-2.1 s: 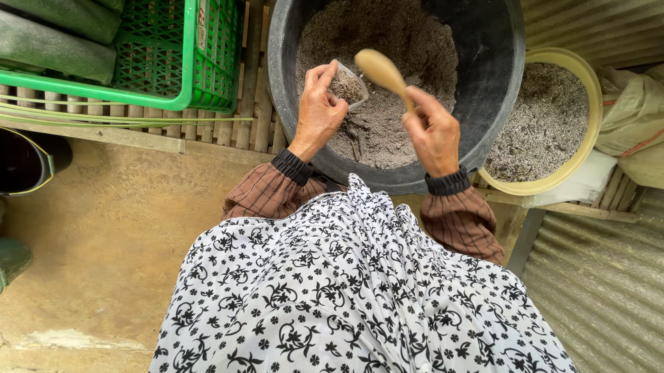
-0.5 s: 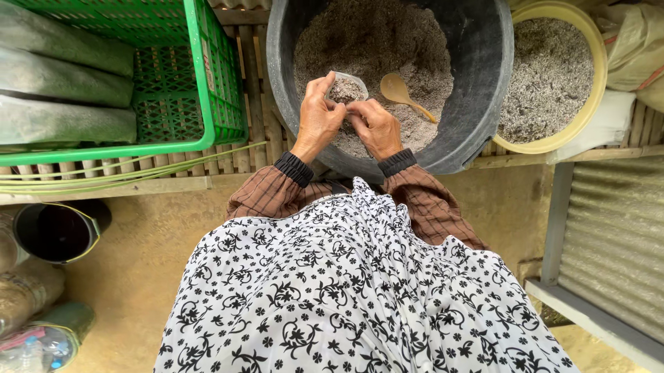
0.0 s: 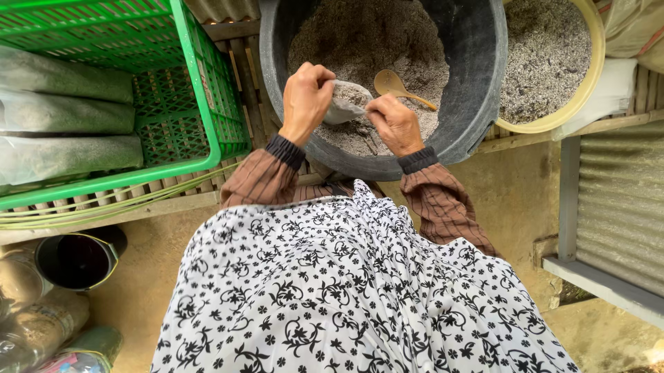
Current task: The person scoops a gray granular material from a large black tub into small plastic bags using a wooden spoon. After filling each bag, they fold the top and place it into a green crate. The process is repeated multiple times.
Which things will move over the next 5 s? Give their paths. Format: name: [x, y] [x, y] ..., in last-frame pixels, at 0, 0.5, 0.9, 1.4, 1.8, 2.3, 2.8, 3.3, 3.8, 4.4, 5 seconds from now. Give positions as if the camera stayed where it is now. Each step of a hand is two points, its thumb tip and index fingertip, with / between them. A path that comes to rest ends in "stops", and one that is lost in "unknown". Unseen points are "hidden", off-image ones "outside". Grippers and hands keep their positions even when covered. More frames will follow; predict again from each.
small translucent plastic bag: [347, 103] [347, 101] [349, 107] [350, 111] [351, 114] [347, 106] [386, 84] [375, 96] [338, 108] [337, 110] [333, 114]
left hand: [329, 81]/[328, 83] [326, 88]/[326, 87] [330, 95]/[330, 96] [333, 102]/[332, 100] [345, 115]/[346, 102] [348, 122]/[330, 68] [330, 95]/[366, 105] [325, 87]/[326, 85] [336, 112]/[333, 109] [332, 118]/[327, 113] [323, 118]/[325, 117]
right hand: [370, 112]/[370, 113] [367, 113]/[367, 111] [371, 113]/[372, 113] [371, 118]/[373, 120] [371, 110]/[367, 95] [356, 98]/[356, 98] [440, 55]/[442, 61] [401, 77]/[402, 78] [351, 110]/[347, 94] [361, 98]/[359, 98] [352, 101]/[349, 100]

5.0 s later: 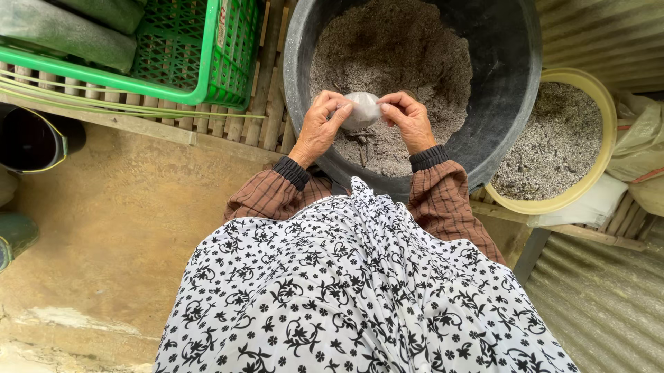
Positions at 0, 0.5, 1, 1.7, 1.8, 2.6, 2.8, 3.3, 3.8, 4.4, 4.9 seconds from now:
small translucent plastic bag: [361, 110] [360, 112] [358, 110] [356, 69] [331, 37] outside outside outside outside outside outside
left hand: [351, 109]/[353, 109] [353, 121]/[351, 108] [344, 128]/[342, 90] [352, 112]/[326, 69] [317, 94]/[281, 42] outside outside outside outside outside outside
right hand: [384, 105]/[380, 103] [373, 121]/[374, 106] [370, 109]/[370, 102] [348, 63]/[352, 63] [303, 22]/[311, 21] outside outside outside outside outside outside

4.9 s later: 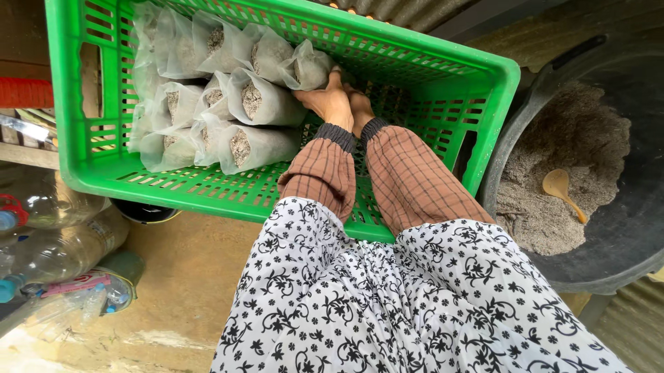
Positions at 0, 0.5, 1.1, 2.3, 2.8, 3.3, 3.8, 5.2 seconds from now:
small translucent plastic bag: [309, 68] [334, 58] stops
left hand: [335, 72]/[303, 85] [357, 86]/[323, 79] [578, 205]/[564, 161] [659, 339]/[661, 306] outside outside outside outside
right hand: [345, 89]/[348, 91] [374, 97]/[387, 69] [574, 218]/[634, 189] [660, 354]/outside outside outside outside outside

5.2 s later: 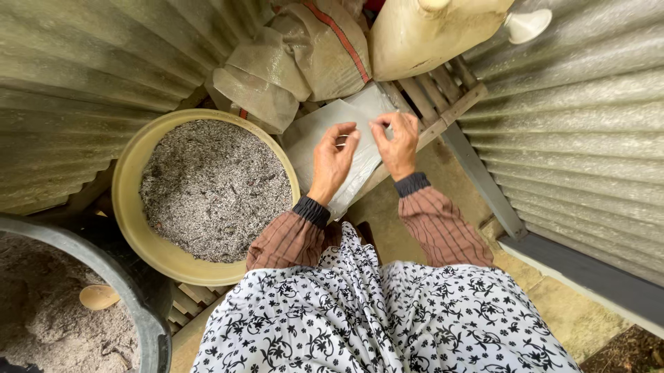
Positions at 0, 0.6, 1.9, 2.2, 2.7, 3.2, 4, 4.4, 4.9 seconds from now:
wooden spoon: [104, 296] [104, 296] [104, 296] [104, 296] [104, 296] [104, 296] [104, 296] [123, 293] [154, 268]
small translucent plastic bag: [363, 145] [228, 294] outside outside outside outside outside outside outside
left hand: [356, 137]/[350, 126] [205, 292]/[220, 273] outside outside outside outside outside outside outside
right hand: [374, 124]/[380, 122] [228, 302]/[205, 264] outside outside outside outside outside [129, 287]/[129, 281] [165, 262]/[174, 253]

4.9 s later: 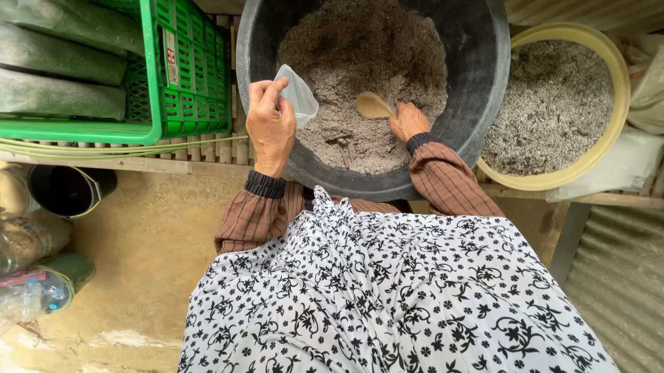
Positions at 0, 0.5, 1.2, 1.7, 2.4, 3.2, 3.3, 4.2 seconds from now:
wooden spoon: [382, 109] [310, 93] [321, 133] [382, 124] [431, 110] [412, 114] [414, 113] [368, 119]
small translucent plastic bag: [298, 97] [297, 97] [312, 91] [316, 110] [331, 123] [335, 118] [339, 116] [310, 120]
left hand: [280, 99]/[286, 82] [281, 100]/[285, 83] [292, 94]/[299, 77] [299, 109]/[307, 93] [316, 123]/[333, 108] [325, 123]/[328, 100] [332, 121]/[336, 98] [343, 117]/[343, 90]
right hand: [393, 114]/[400, 115] [320, 105]/[314, 111] [336, 140]/[328, 147] [397, 135]/[388, 141] [445, 125]/[445, 117] [423, 132]/[420, 121] [428, 133]/[423, 120] [380, 151]/[388, 124]

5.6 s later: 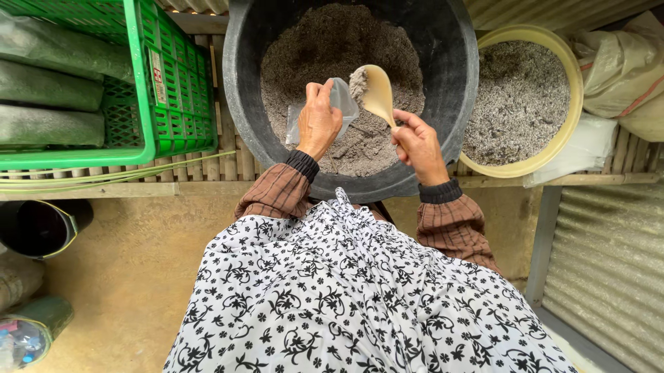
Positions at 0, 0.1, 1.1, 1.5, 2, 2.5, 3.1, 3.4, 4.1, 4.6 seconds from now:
wooden spoon: [382, 105] [374, 107] [367, 129] [358, 118] [385, 105] [362, 109] [369, 118] [355, 120] [392, 120] [367, 117]
small translucent plastic bag: [334, 107] [332, 108] [326, 109] [331, 104] [338, 97] [340, 98] [306, 100] [312, 97] [345, 99] [341, 104]
left hand: [330, 109]/[330, 79] [330, 109]/[330, 80] [313, 113]/[328, 88] [322, 103]/[326, 86] [328, 99]/[332, 78] [331, 102]/[339, 78] [289, 102]/[304, 72] [295, 99]/[306, 71] [341, 101]/[346, 73] [338, 110]/[343, 78]
right hand: [397, 130]/[392, 114] [386, 133]/[385, 115] [364, 139]/[367, 136] [362, 130]/[361, 124] [393, 131]/[391, 118] [363, 146]/[374, 124] [365, 127]/[370, 123] [355, 134]/[354, 127] [396, 147]/[395, 131] [362, 153]/[376, 131]

